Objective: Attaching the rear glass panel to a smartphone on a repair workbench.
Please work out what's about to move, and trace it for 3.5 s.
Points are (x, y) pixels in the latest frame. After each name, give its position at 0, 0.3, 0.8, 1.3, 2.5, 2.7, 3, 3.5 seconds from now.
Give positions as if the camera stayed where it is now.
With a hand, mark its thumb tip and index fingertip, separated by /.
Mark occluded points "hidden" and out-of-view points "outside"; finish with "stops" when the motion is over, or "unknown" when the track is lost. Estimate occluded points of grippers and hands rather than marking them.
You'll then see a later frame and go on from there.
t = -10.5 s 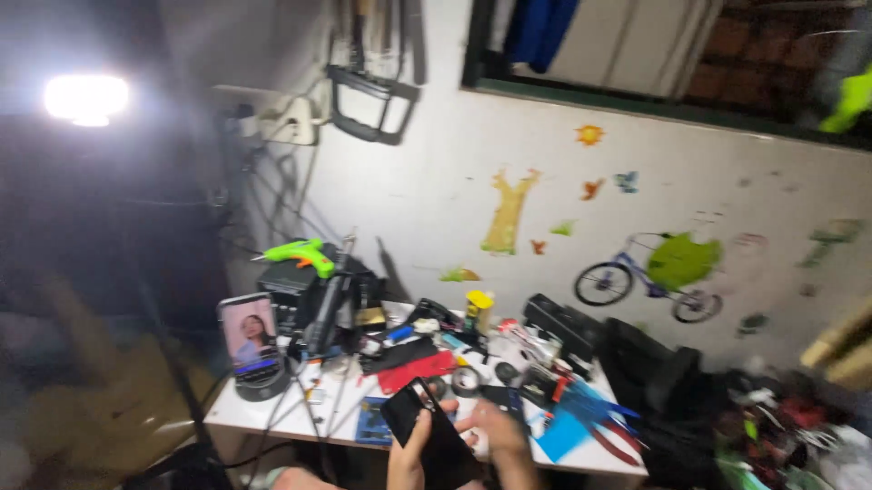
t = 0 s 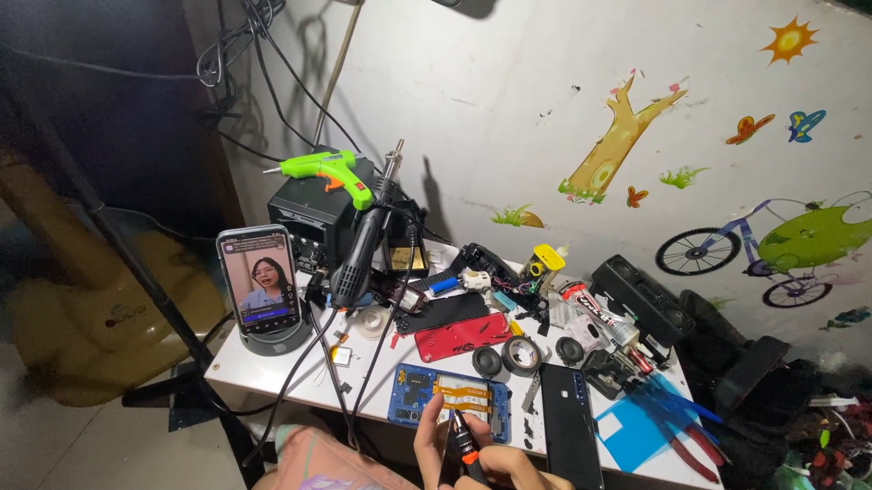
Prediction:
black smartphone: (448, 460) (439, 462) (431, 465) (432, 470) stops
orange and black screwdriver: hidden (495, 450) (462, 474) (459, 474) (471, 481) stops
left hand: (466, 444)/(440, 400) (429, 438)/(408, 402) (424, 439)/(413, 402) (450, 451)/(418, 414) (433, 457)/(417, 419) (436, 460)/(412, 423) (440, 463)/(417, 425) (445, 466)/(414, 430)

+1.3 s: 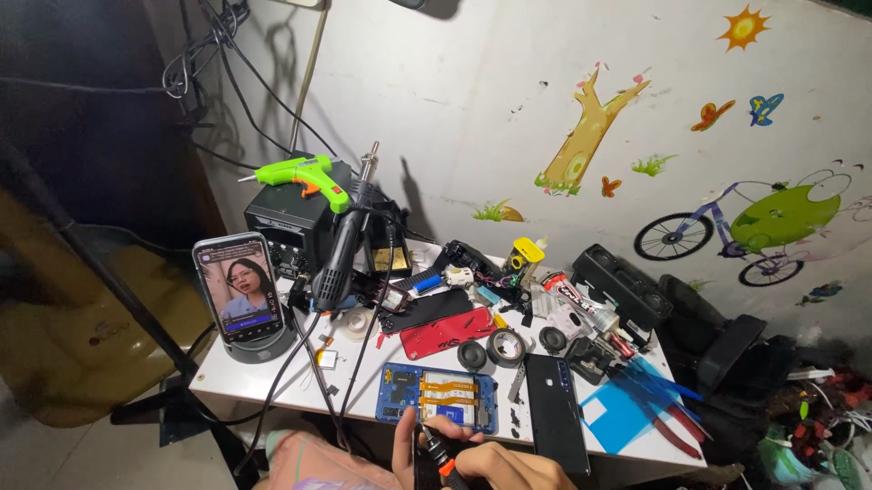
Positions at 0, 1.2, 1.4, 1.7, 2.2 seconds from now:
left hand: (440, 444)/(408, 410) (424, 451)/(407, 416) (427, 454)/(403, 420) (430, 456)/(407, 421) (436, 459)/(404, 426)
right hand: (440, 473)/(458, 473) (482, 459)/(460, 476) (453, 470)/(467, 483) (465, 469)/outside (469, 477)/outside

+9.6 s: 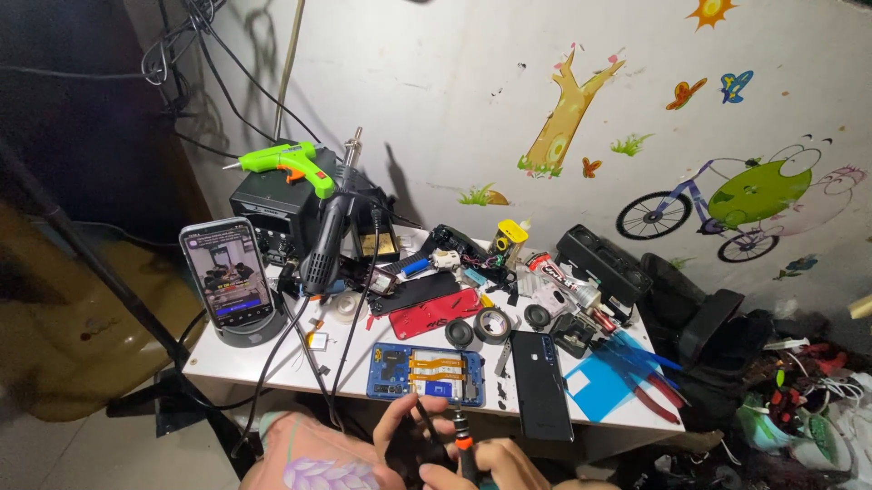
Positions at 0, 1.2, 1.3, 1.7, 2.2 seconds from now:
black smartphone: (418, 451) (468, 439) (469, 440) (467, 437) (461, 438)
orange and black screwdriver: (463, 444) (502, 420) (502, 420) (503, 421) (497, 435)
left hand: (370, 464)/(411, 401) (470, 433)/(474, 391) (468, 416)/(486, 429) (480, 453)/(451, 394) (442, 476)/(432, 402)
right hand: (432, 481)/(453, 469) (500, 439)/(485, 443) (498, 442)/(483, 443) (502, 450)/(482, 442) (464, 441)/(459, 438)

